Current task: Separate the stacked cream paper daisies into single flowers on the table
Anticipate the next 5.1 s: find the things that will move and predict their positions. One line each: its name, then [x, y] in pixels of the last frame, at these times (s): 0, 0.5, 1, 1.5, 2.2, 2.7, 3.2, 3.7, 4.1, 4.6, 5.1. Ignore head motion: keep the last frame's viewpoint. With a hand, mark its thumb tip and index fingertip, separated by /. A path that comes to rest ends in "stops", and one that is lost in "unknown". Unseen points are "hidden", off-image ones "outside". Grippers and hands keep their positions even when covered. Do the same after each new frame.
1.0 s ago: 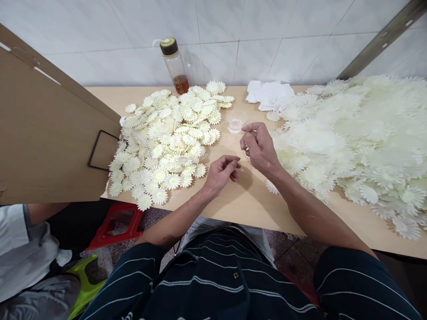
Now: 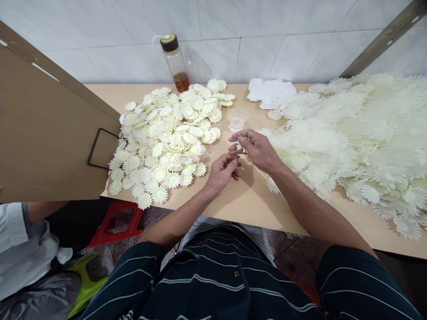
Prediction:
stack of cream paper daisies: [240, 147] [248, 139] [247, 135] [241, 141] [231, 146] [230, 148] [237, 147] [243, 146] [249, 143] [247, 146] [244, 150]
stack of cream paper daisies: hidden hidden hidden hidden hidden hidden hidden hidden [201, 119] [222, 137] [230, 148]
left hand: [242, 160]/[238, 159] [247, 165]/[244, 164] [245, 170]/[245, 165] [234, 148]/[230, 150] [233, 146]/[224, 143] [231, 149]/[224, 149] [220, 147]/[229, 142] [211, 134]/[212, 139] [204, 120]/[202, 122] [226, 130]/[217, 138] [231, 145]/[221, 149]
right hand: [234, 138]/[234, 139] [236, 144]/[242, 137] [235, 138]/[242, 141] [231, 140]/[240, 148] [229, 150]/[221, 138] [223, 152]/[220, 142] [236, 133]/[243, 153] [232, 148]/[234, 146] [237, 137]/[239, 152] [231, 142]/[231, 137] [227, 152]/[229, 144]

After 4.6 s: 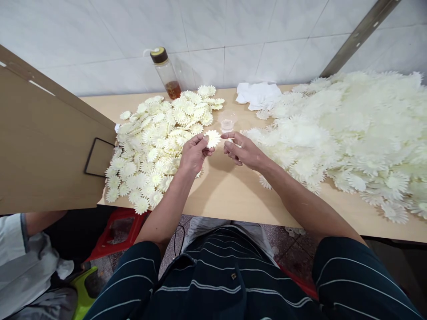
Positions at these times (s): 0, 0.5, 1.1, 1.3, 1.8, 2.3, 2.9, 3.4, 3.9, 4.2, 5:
stack of cream paper daisies: [236, 145] [234, 149] [231, 147] [235, 147] [244, 149] [238, 149] [233, 158] [232, 155] [240, 152] [242, 149] [225, 157]
stack of cream paper daisies: [212, 139] [221, 148] [223, 146] [227, 148] [216, 153] [208, 157] [211, 159] [213, 156] [214, 153] [215, 150] [220, 157]
left hand: [215, 132]/[207, 140] [221, 145]/[213, 150] [229, 150]/[229, 140] [234, 151]/[233, 143] [210, 144]/[211, 160] [205, 139]/[211, 140] [214, 144]/[217, 152] [216, 148]/[215, 142] [219, 135]/[215, 143] [213, 138]/[216, 141] [228, 147]/[222, 146]
right hand: [220, 142]/[222, 138] [218, 152]/[220, 144] [220, 144]/[230, 158] [225, 145]/[233, 159] [234, 133]/[234, 150] [223, 152]/[226, 155] [219, 157]/[223, 154] [219, 159]/[232, 160] [227, 151]/[233, 153] [229, 145]/[229, 150] [216, 158]/[217, 153]

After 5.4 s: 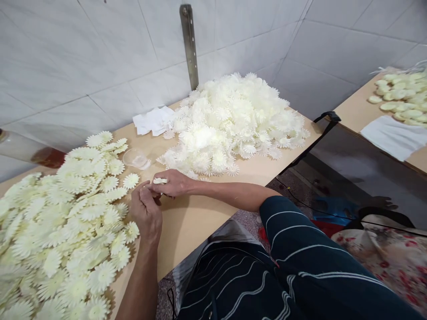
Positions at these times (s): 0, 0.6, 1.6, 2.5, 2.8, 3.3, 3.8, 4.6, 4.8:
stack of cream paper daisies: [160, 181] [158, 183] [154, 193] [156, 180] [156, 181] [155, 189] [158, 183] [161, 188] [161, 191]
stack of cream paper daisies: hidden hidden hidden [151, 204] [147, 203] [146, 206] [146, 210] [144, 209] [142, 213]
right hand: [139, 188]/[157, 189] [139, 201]/[149, 191] [135, 199]/[156, 194] [148, 194]/[146, 183] [151, 188]/[149, 184] [142, 194]/[154, 195] [145, 191]/[157, 189] [151, 190]/[161, 189] [156, 201]/[157, 192]

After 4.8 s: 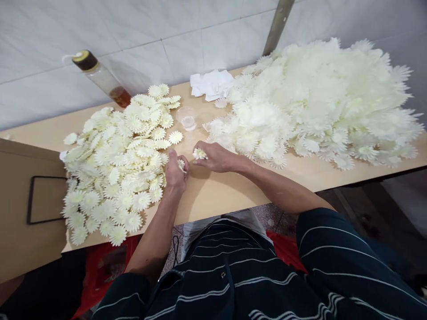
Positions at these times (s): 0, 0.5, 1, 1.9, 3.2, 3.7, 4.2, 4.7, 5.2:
stack of cream paper daisies: [199, 154] [205, 148] [207, 143] [209, 142] [205, 150] [210, 145] stops
stack of cream paper daisies: [181, 165] [188, 168] hidden hidden [198, 151] [200, 142] [197, 148] [197, 144] [197, 150]
left hand: [171, 140]/[184, 167] [197, 157]/[193, 149] [184, 142]/[192, 162] [188, 149]/[191, 139] [196, 144]/[197, 152] [198, 143]/[195, 148] [195, 145]/[194, 146] [197, 146]/[197, 146] [198, 148]/[194, 143]
right hand: [193, 161]/[195, 154] [194, 142]/[204, 156] [196, 143]/[201, 150] [198, 144]/[200, 147] [191, 146]/[197, 147] [197, 147]/[196, 138] [194, 142]/[197, 143] [194, 149]/[201, 141] [191, 150]/[200, 144]

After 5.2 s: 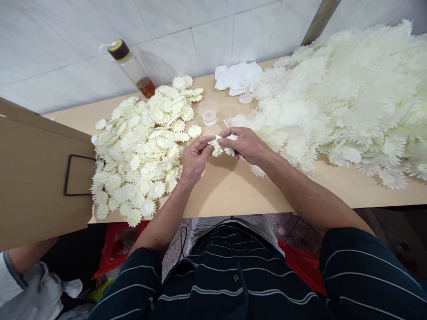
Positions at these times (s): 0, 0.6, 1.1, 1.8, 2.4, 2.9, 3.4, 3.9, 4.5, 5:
stack of cream paper daisies: [216, 146] [215, 144] [215, 146] [221, 133] [226, 129] [220, 138] [215, 138] [216, 142] stops
left hand: [218, 143]/[214, 138] [215, 139]/[208, 143] [216, 138]/[211, 142] [219, 138]/[215, 142] [222, 130]/[215, 138] [220, 134]/[214, 138] [212, 132]/[209, 141] [219, 138]/[214, 141] [220, 139]/[217, 148] [223, 140]/[216, 147]
right hand: [211, 145]/[219, 140] [212, 145]/[216, 137] [211, 136]/[217, 146] [216, 145]/[222, 136] [219, 135]/[230, 137] [228, 127]/[223, 122] [214, 137]/[223, 141] [212, 136]/[221, 141] [217, 141]/[234, 149] [213, 143]/[232, 151]

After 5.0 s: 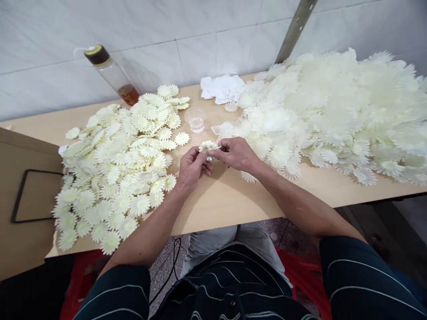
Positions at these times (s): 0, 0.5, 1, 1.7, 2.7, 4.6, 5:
stack of cream paper daisies: [208, 148] [211, 151] [213, 156] [213, 154] [212, 150] [214, 155] [216, 156]
left hand: [212, 147]/[205, 154] [213, 146]/[203, 152] [221, 153]/[209, 156] [216, 151]/[207, 152] [213, 148]/[208, 151] [219, 150]/[209, 158] [218, 150]/[208, 152]
right hand: [201, 150]/[222, 157] [213, 156]/[228, 159] [221, 138]/[239, 144] [223, 132]/[225, 138] [204, 151]/[224, 157] unknown

